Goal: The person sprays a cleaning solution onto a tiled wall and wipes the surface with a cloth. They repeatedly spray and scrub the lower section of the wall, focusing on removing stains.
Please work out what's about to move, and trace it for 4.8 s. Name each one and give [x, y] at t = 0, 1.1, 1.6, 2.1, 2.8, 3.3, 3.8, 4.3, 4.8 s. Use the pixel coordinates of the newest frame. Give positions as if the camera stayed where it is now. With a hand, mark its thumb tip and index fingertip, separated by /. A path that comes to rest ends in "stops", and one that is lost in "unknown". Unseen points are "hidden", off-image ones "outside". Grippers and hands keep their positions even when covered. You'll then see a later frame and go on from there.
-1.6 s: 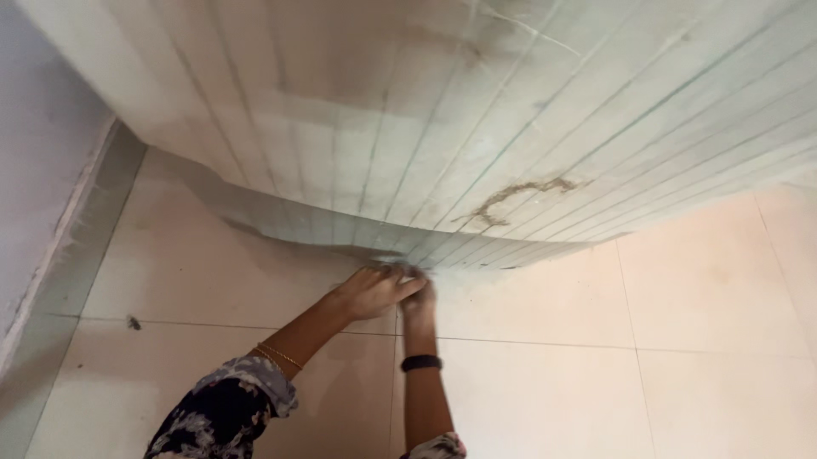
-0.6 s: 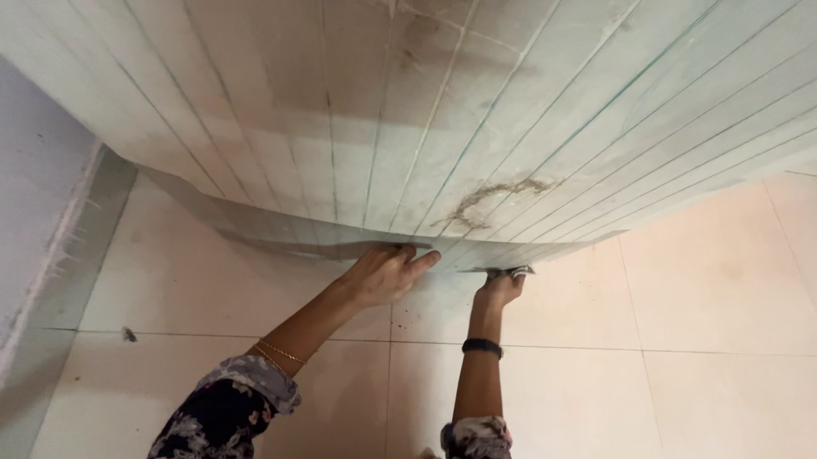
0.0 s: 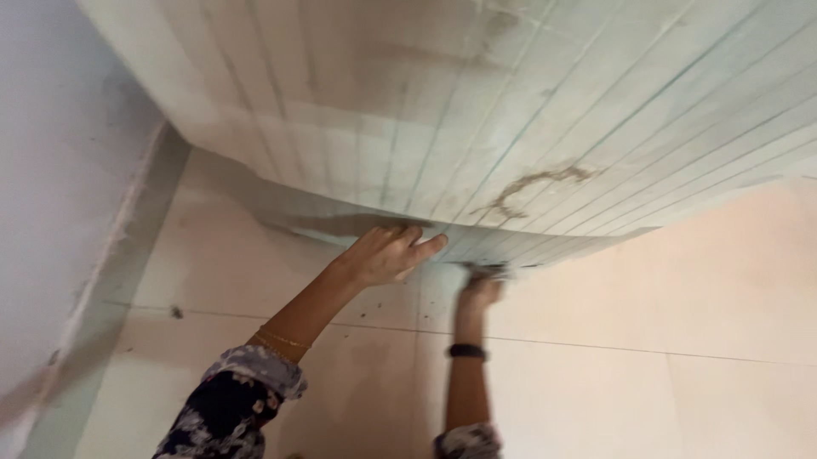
small clear spray bottle with white nozzle: hidden [351, 236] [339, 224] [370, 226] [372, 227] [372, 225] [324, 274] [272, 245] [275, 271]
dirty grey-white wiping cloth: [488, 272] [441, 269] [448, 262] [375, 271] [393, 269] [525, 267] [384, 261] [422, 267] [373, 254]
left hand: [413, 249]/[440, 233] [342, 254]/[368, 232] [336, 244]/[355, 222] [368, 245]/[391, 215] [371, 239]/[396, 216] [367, 236]/[393, 217] [374, 271]/[383, 263] [279, 252]/[270, 225] [287, 254]/[266, 218]
right hand: [489, 263]/[494, 254] [468, 260]/[468, 254] [452, 263]/[453, 257] [376, 254]/[374, 251] [400, 262]/[404, 258] [526, 260]/[522, 248] [373, 260]/[373, 249] [421, 269]/[426, 259] [383, 253]/[379, 250]

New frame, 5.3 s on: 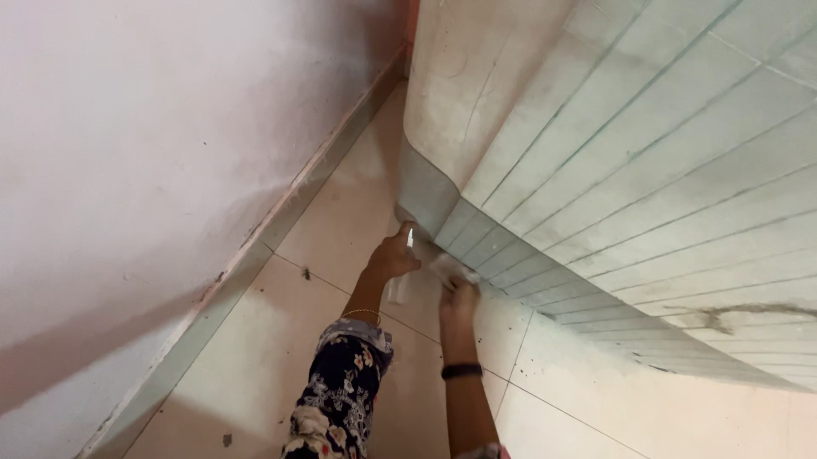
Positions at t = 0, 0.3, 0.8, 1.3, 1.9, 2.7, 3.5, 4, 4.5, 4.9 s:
small clear spray bottle with white nozzle: [402, 268] [388, 269] [403, 259] [379, 252] [367, 253] [405, 282] [449, 301] [467, 318] [397, 267] [391, 267]
dirty grey-white wiping cloth: [453, 270] [425, 255] [504, 323] [413, 278] [401, 237] [472, 295] [500, 354] [502, 355] [447, 273] [450, 280]
left hand: [418, 266]/[414, 224] [404, 264]/[391, 225] [414, 243]/[398, 217] [387, 233]/[366, 217] [377, 238]/[360, 213] [413, 281]/[416, 250] [459, 289]/[447, 262] [484, 305]/[470, 277] [397, 266]/[399, 232] [398, 270]/[400, 237]
right hand: [459, 274]/[462, 267] [432, 260]/[436, 248] [507, 329]/[515, 314] [425, 291]/[423, 275] [420, 272]/[405, 248] [488, 325]/[479, 300] [509, 396]/[497, 367] [511, 395]/[498, 367] [454, 309]/[444, 286] [467, 307]/[461, 282]

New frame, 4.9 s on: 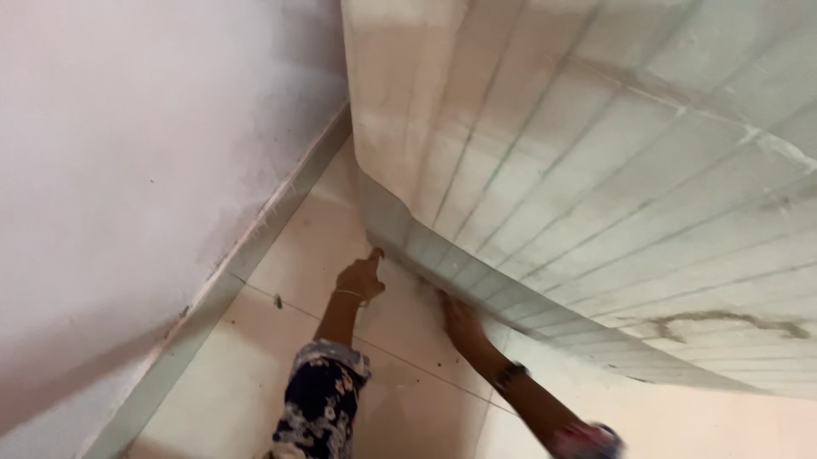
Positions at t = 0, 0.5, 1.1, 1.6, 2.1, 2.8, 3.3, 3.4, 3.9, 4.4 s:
small clear spray bottle with white nozzle: [371, 284] [378, 291] hidden hidden [396, 295] [468, 322] [545, 350] [551, 357] [574, 364] [570, 364]
dirty grey-white wiping cloth: [434, 293] [394, 275] [447, 293] [493, 321] [456, 295] [478, 323] [626, 394] [624, 394] [631, 370] [613, 361]
left hand: [378, 287]/[379, 254] [387, 289]/[384, 255] [394, 291]/[400, 256] [406, 295]/[404, 260] [410, 297]/[416, 270] [468, 329]/[484, 303] [547, 357]/[560, 333] [554, 365]/[571, 344] [575, 373]/[601, 368] [533, 360]/[568, 345]
right hand: [452, 320]/[444, 295] [408, 302]/[403, 283] [457, 322]/[455, 302] [489, 348]/[495, 313] [469, 330]/[469, 297] [478, 331]/[482, 313] [610, 408]/[631, 396] [614, 408]/[635, 395] [630, 369]/[649, 370] [616, 350]/[628, 352]

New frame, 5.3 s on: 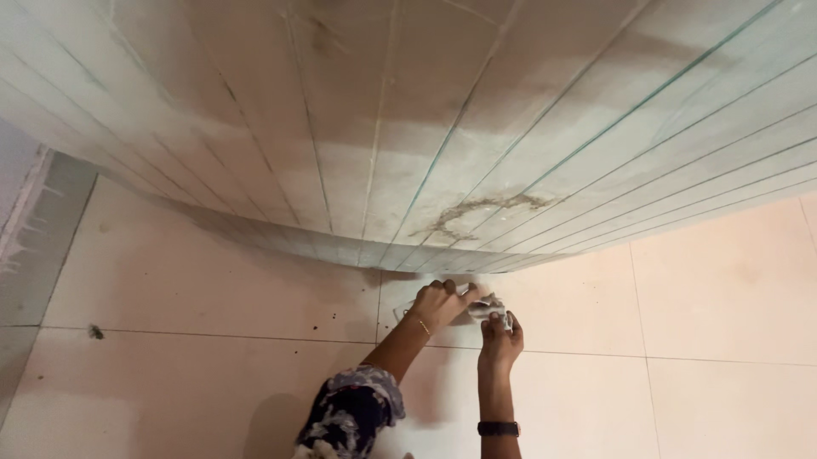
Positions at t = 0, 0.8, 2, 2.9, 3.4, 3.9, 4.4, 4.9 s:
small clear spray bottle with white nozzle: [434, 298] [421, 301] [415, 294] [419, 295] [374, 304] [371, 309] [398, 291] [393, 293]
dirty grey-white wiping cloth: [489, 310] [459, 276] [438, 271] [457, 283] [432, 270] [421, 279] [458, 307] [445, 293]
left hand: [459, 302]/[475, 286] [420, 310]/[441, 288] [414, 306]/[435, 282] [422, 301]/[445, 287] [375, 321]/[403, 296] [367, 323]/[390, 304] [405, 297]/[422, 284] [399, 297]/[419, 286]
right hand: [496, 314]/[506, 310] [462, 263]/[467, 264] [444, 265]/[456, 265] [459, 294]/[473, 289] [432, 268]/[447, 264] [424, 268]/[435, 269] [467, 315]/[479, 309] [451, 298]/[457, 291]

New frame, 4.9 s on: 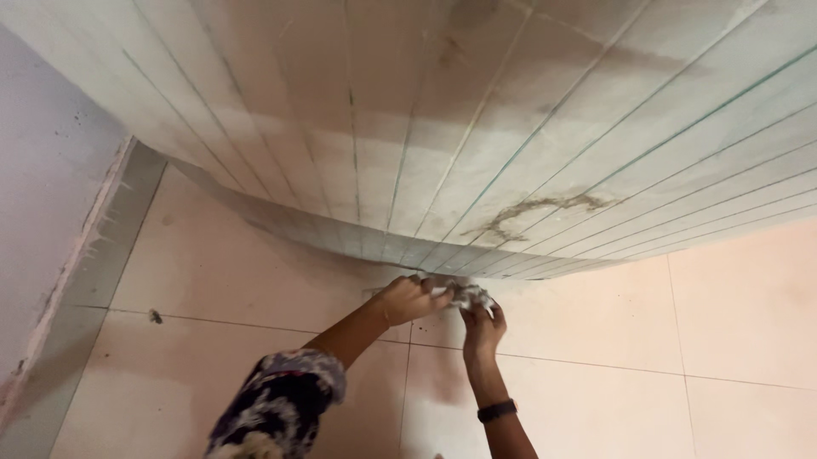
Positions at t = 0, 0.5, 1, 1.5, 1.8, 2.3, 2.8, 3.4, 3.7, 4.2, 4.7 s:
small clear spray bottle with white nozzle: [424, 292] [384, 302] [384, 293] [403, 287] [395, 289] [376, 288] [379, 293] [340, 274] [341, 270] [349, 273] [353, 282]
dirty grey-white wiping cloth: [471, 297] [434, 283] [430, 279] [455, 312] [436, 283] [420, 278] [429, 287] [358, 323] [328, 376] [419, 317] [430, 317]
left hand: [429, 296]/[449, 286] [385, 310]/[409, 298] [388, 301]/[410, 289] [416, 290]/[428, 282] [402, 296]/[421, 284] [382, 296]/[399, 283] [381, 296]/[399, 285] [345, 283]/[366, 266] [344, 281]/[366, 264] [349, 283]/[375, 266] [355, 292]/[380, 275]
right hand: [477, 302]/[483, 296] [437, 284]/[449, 278] [434, 283]/[446, 273] [469, 319]/[469, 302] [441, 293]/[439, 281] [423, 291]/[423, 271] [436, 302]/[439, 275] [368, 337]/[357, 329] [355, 375]/[345, 371] [427, 334]/[421, 327] [443, 335]/[437, 327]

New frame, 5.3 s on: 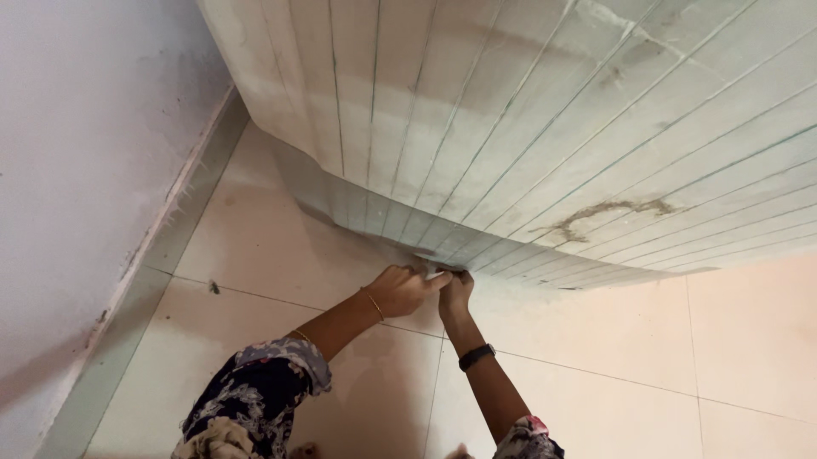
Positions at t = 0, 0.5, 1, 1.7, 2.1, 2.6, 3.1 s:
small clear spray bottle with white nozzle: hidden hidden hidden [512, 184] [437, 187] [364, 165] [374, 166]
dirty grey-white wiping cloth: [448, 272] [455, 279] [632, 239] outside [649, 41] [730, 42] outside
left hand: [423, 289]/[447, 275] [419, 288]/[444, 273] [427, 267]/[448, 239] [565, 173]/[579, 71] [531, 131]/outside [438, 114]/outside [450, 117]/outside
right hand: [445, 270]/[447, 263] [437, 280]/[434, 264] [560, 272]/[597, 254] [679, 112]/outside [562, 148]/[591, 97] [374, 176]/[372, 128] [568, 70]/[613, 6]

